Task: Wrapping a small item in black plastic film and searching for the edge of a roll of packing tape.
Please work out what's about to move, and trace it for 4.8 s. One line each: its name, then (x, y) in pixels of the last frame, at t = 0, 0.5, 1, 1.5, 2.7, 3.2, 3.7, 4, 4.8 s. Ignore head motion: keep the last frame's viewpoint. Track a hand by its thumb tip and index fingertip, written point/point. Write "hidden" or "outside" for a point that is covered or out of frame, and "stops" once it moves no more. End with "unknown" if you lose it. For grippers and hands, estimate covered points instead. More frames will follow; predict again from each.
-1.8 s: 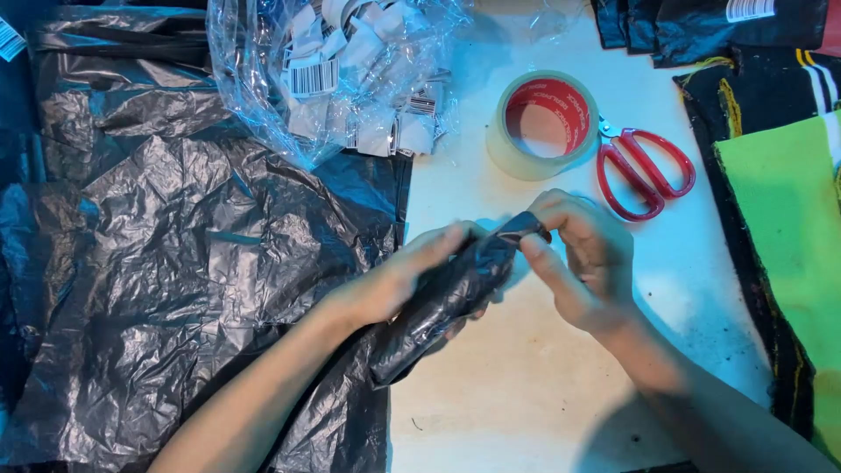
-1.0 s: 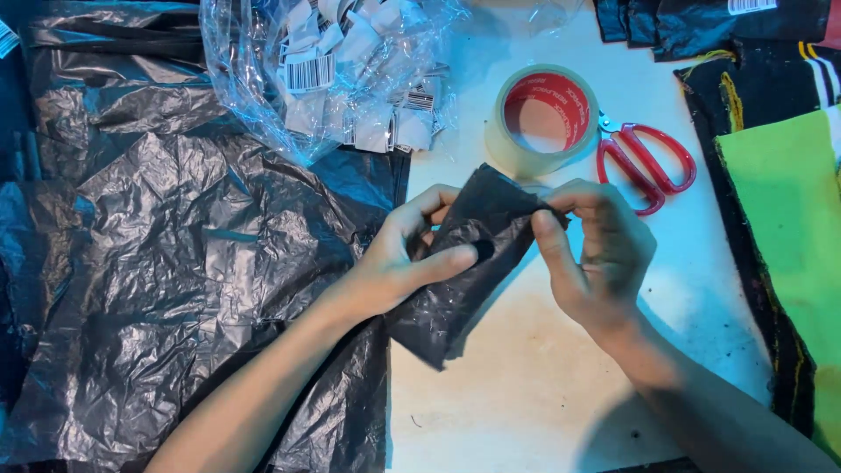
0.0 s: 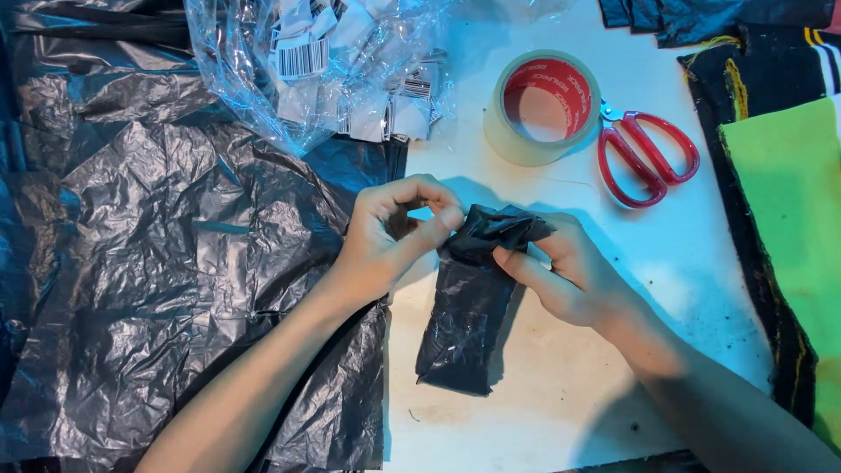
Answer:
small black plastic-wrapped package: (470, 300) (473, 304) (475, 294) (478, 291) (527, 225) (523, 236) (527, 227) stops
left hand: (457, 213)/(462, 209) (467, 218)/(466, 227) (459, 217)/(428, 182) (466, 220)/(447, 175) (476, 257)/(504, 214) (494, 290)/(502, 212) (495, 285)/(507, 207) (493, 289)/(506, 209) (494, 282)/(504, 200)
right hand: (500, 238)/(475, 247) (502, 238)/(475, 253) (491, 234)/(486, 250) (511, 214)/(506, 238) (600, 135)/(593, 167) (540, 205)/(544, 186) (556, 190)/(560, 191) (551, 205)/(543, 192) (594, 133)/(633, 200)

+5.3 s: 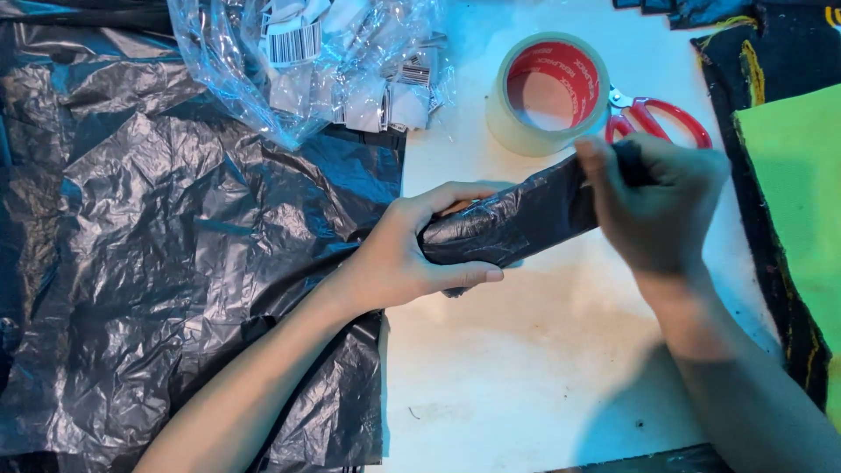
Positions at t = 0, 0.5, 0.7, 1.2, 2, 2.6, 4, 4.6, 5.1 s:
small black plastic-wrapped package: (526, 215) (529, 210) (534, 210) (530, 209) (498, 265) (488, 263) (490, 264) (489, 269) (489, 272)
left hand: (500, 271)/(510, 194) (498, 270)/(508, 191) (497, 271)/(505, 188) (497, 271)/(507, 194) (467, 231)/(469, 226) (459, 199)/(459, 161) (444, 192)/(442, 179) (483, 245)/(496, 177) (490, 251)/(488, 190)
right hand: (584, 141)/(634, 200) (609, 117)/(637, 184) (666, 148)/(613, 119) (583, 160)/(591, 152) (509, 219)/(523, 169) (524, 177)/(528, 164) (512, 190)/(528, 160) (503, 199)/(532, 187) (501, 203)/(514, 185)

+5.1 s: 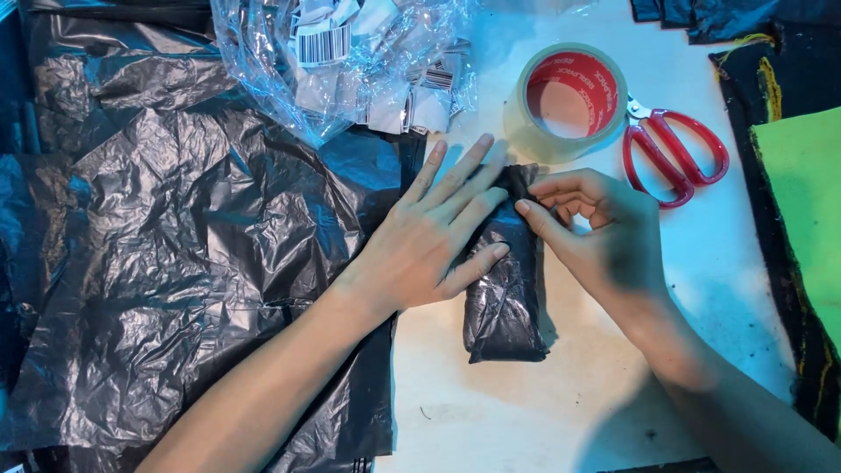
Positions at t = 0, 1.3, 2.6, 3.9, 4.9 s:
small black plastic-wrapped package: (506, 273) (504, 278) (504, 279) (495, 303) (494, 326)
left hand: (509, 251)/(508, 192) (507, 252)/(481, 200) (511, 246)/(489, 188) (522, 287)/(516, 221) (509, 232)/(488, 214)
right hand: (519, 206)/(533, 189) (547, 211)/(523, 197) (535, 226)/(508, 185) (532, 252)/(527, 212) (507, 279)/(497, 247)

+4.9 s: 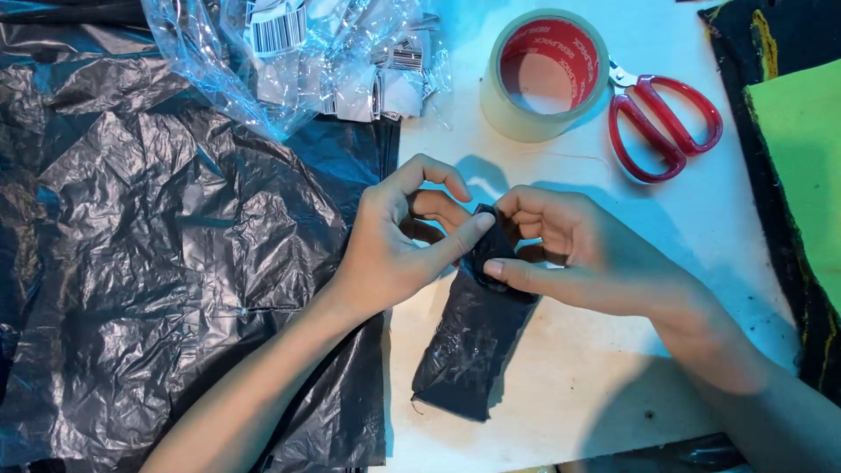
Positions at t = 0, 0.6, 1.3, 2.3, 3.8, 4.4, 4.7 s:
small black plastic-wrapped package: (476, 319) (470, 291) (471, 308) (472, 292) (473, 289) (468, 300) (468, 300)
left hand: (485, 220)/(462, 202) (474, 205)/(463, 189) (487, 231)/(498, 205) (487, 226)/(482, 204) (453, 232)/(455, 208) (441, 250)/(474, 253) (443, 225)/(472, 244)
right hand: (487, 269)/(477, 235) (503, 229)/(495, 199) (492, 266)/(486, 188) (498, 229)/(500, 207) (510, 217)/(518, 200) (499, 223)/(497, 207) (495, 225)/(496, 215)

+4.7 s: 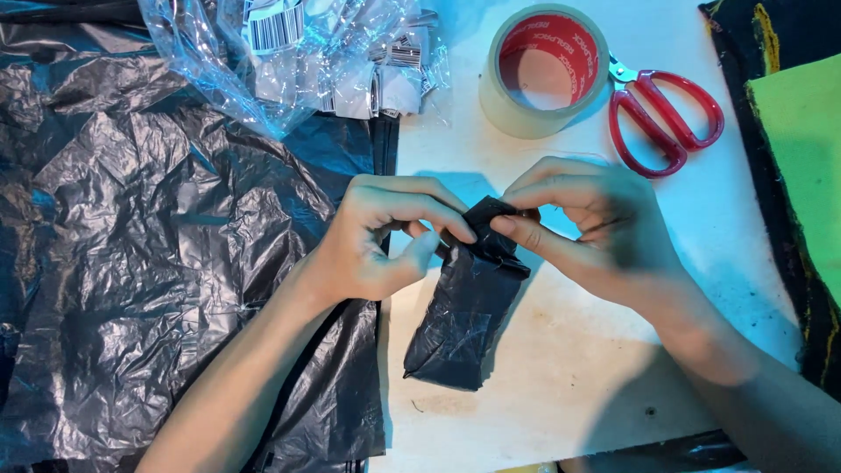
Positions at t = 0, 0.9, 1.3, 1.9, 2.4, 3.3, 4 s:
small black plastic-wrapped package: (467, 298) (465, 293) (473, 295) (468, 302) (471, 305) (470, 312) (466, 265)
left hand: (440, 223)/(470, 242) (454, 230)/(478, 215) (470, 238)/(481, 222) (473, 246)/(454, 206) (491, 258)/(476, 238) (478, 262)/(471, 207) (440, 199)/(458, 192)
right hand: (494, 223)/(494, 213) (494, 237)/(487, 204) (492, 247)/(490, 212) (494, 258)/(479, 222) (491, 255)/(491, 223) (488, 271)/(492, 204) (482, 278)/(482, 181)

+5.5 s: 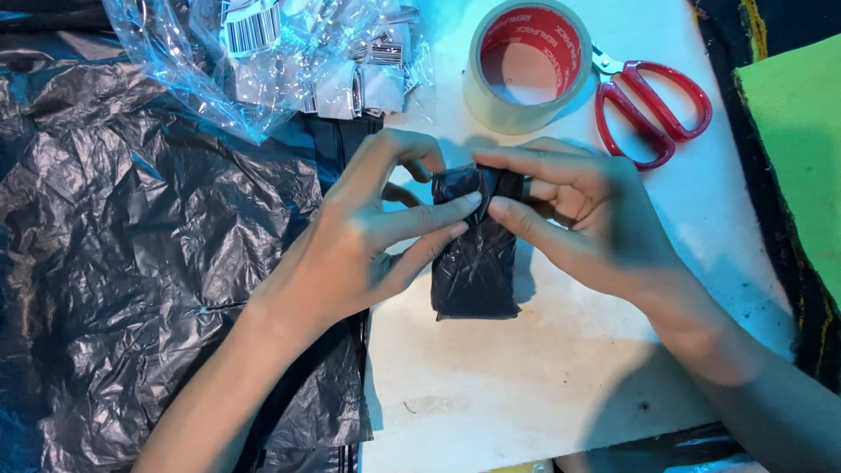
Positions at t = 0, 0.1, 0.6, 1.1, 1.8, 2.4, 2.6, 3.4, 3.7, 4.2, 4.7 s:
small black plastic-wrapped package: (476, 247) (472, 239) (480, 239) (471, 194) (484, 208) (479, 199) (479, 167) (462, 212) (462, 202) (472, 191) (489, 190)
left hand: (456, 226)/(478, 202) (458, 226)/(473, 204) (472, 229)/(466, 168) (449, 198)/(431, 140) (449, 207)/(446, 184) (457, 221)/(438, 200) (425, 186)/(433, 171) (392, 215)/(404, 230) (386, 173)/(375, 227) (380, 176)/(415, 101) (454, 215)/(441, 164)
right hand: (497, 207)/(477, 156) (506, 201)/(483, 161) (493, 234)/(501, 157) (452, 289)/(469, 171) (487, 213)/(480, 193) (499, 218)/(488, 175) (513, 176)/(534, 133) (500, 206)/(492, 177) (485, 234)/(497, 169) (495, 212)/(515, 160) (493, 246)/(512, 192)

